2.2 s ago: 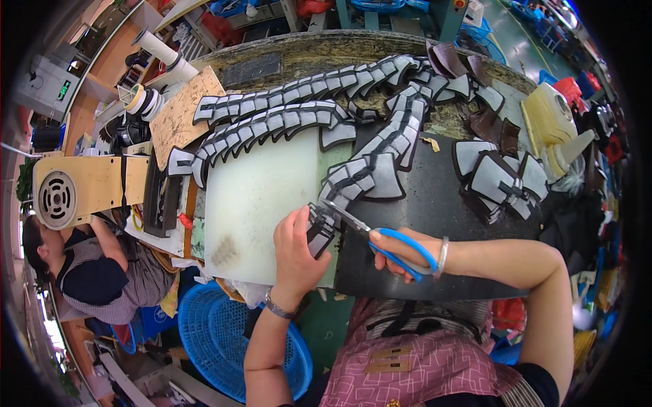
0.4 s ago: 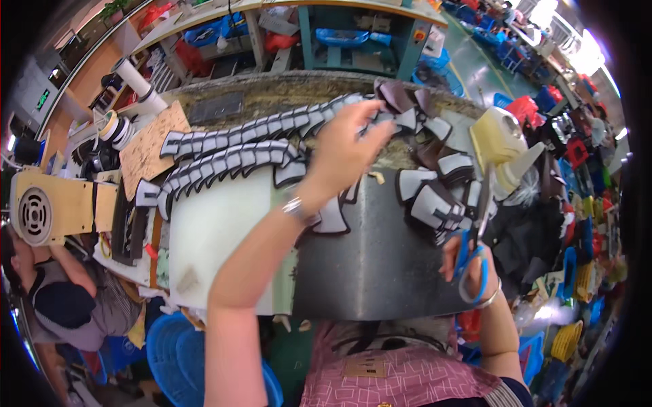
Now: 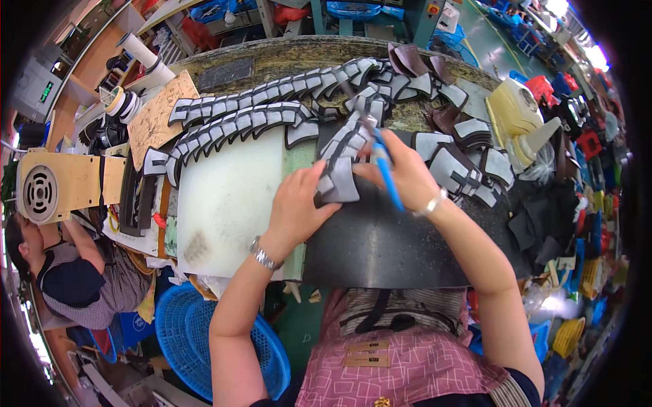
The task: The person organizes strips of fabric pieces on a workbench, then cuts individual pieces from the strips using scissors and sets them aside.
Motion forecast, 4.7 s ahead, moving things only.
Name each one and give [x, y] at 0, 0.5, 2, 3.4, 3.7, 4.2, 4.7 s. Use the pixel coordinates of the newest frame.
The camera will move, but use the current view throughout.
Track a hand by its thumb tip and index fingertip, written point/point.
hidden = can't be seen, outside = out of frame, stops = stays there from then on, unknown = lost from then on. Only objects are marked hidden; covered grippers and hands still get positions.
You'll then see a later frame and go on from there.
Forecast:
blue-handled scissors: [376, 146] [358, 187] [371, 230] [376, 278] [394, 268] [410, 252] [391, 267]
strip of grey fabric pieces: [346, 153] [310, 227] [310, 219] [336, 226] [342, 218] [347, 210] [337, 223]
left hand: [330, 207]/[322, 164] [303, 267]/[265, 231] [316, 257]/[274, 222] [316, 288]/[287, 252] [330, 275]/[303, 235] [343, 263]/[317, 223] [321, 276]/[295, 229]
right hand: [358, 169]/[376, 155] [354, 219]/[360, 191] [366, 252]/[375, 237] [380, 287]/[385, 303] [400, 270]/[402, 295] [417, 251]/[413, 281] [399, 259]/[398, 299]

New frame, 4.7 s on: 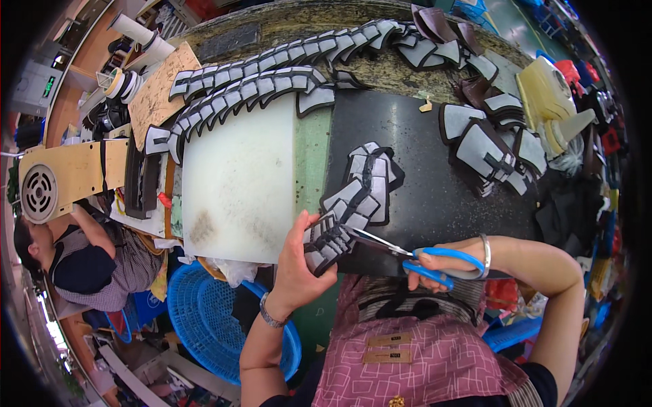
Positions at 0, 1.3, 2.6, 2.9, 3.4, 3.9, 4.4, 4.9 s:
blue-handled scissors: [411, 256] [403, 251] [436, 177] [380, 185] [415, 272] [398, 275] [423, 268] [408, 277]
strip of grey fabric pieces: [352, 206] [372, 195] [383, 181] [367, 225] [357, 230] stops
left hand: [334, 263]/[305, 211] [339, 263]/[347, 219] [397, 209]/[377, 166] [348, 260]/[361, 213] [345, 269]/[331, 232] [343, 271]/[334, 250] [350, 262]/[345, 221] [350, 264]/[337, 231]
right hand: [422, 251]/[416, 291] [418, 250]/[406, 291] [423, 193]/[435, 173] [399, 194]/[399, 174] [428, 278]/[420, 302] [410, 274]/[403, 309] [442, 265]/[428, 298] [426, 275]/[405, 309]

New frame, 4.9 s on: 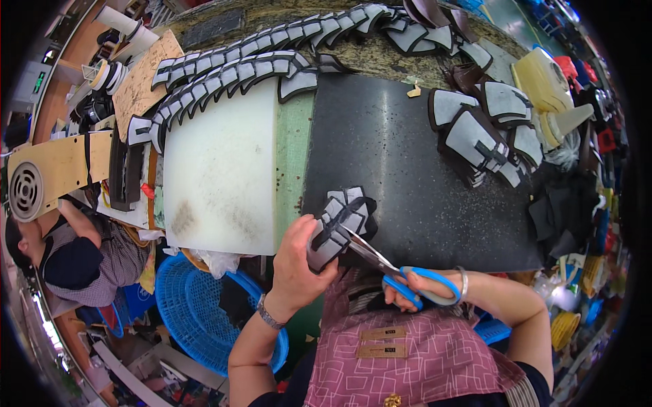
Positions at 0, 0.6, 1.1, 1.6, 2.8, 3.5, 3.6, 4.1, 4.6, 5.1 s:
blue-handled scissors: [393, 271] [397, 271] [374, 203] [397, 212] [416, 277] [395, 278] [396, 276] [369, 217] [493, 279] [571, 228]
strip of grey fabric pieces: [339, 224] [345, 223] [342, 222] [351, 231] [340, 246] [342, 247] [343, 246] [358, 250] [429, 182] hidden
left hand: [333, 256]/[317, 222] [350, 254]/[334, 227] [353, 248]/[326, 216] [350, 254]/[321, 207] [339, 264]/[331, 227] [337, 269]/[334, 235] [337, 268]/[335, 236] [362, 262]/[352, 231] [420, 201]/[457, 145] [527, 108]/[537, 73]
right hand: [412, 269]/[390, 303] [410, 276]/[396, 303] [369, 234]/[387, 210] [374, 253]/[376, 221] [433, 285]/[418, 309] [415, 265]/[394, 312] [414, 267]/[397, 310] [383, 242]/[389, 218] [485, 296]/[497, 284] [565, 240]/[574, 231]

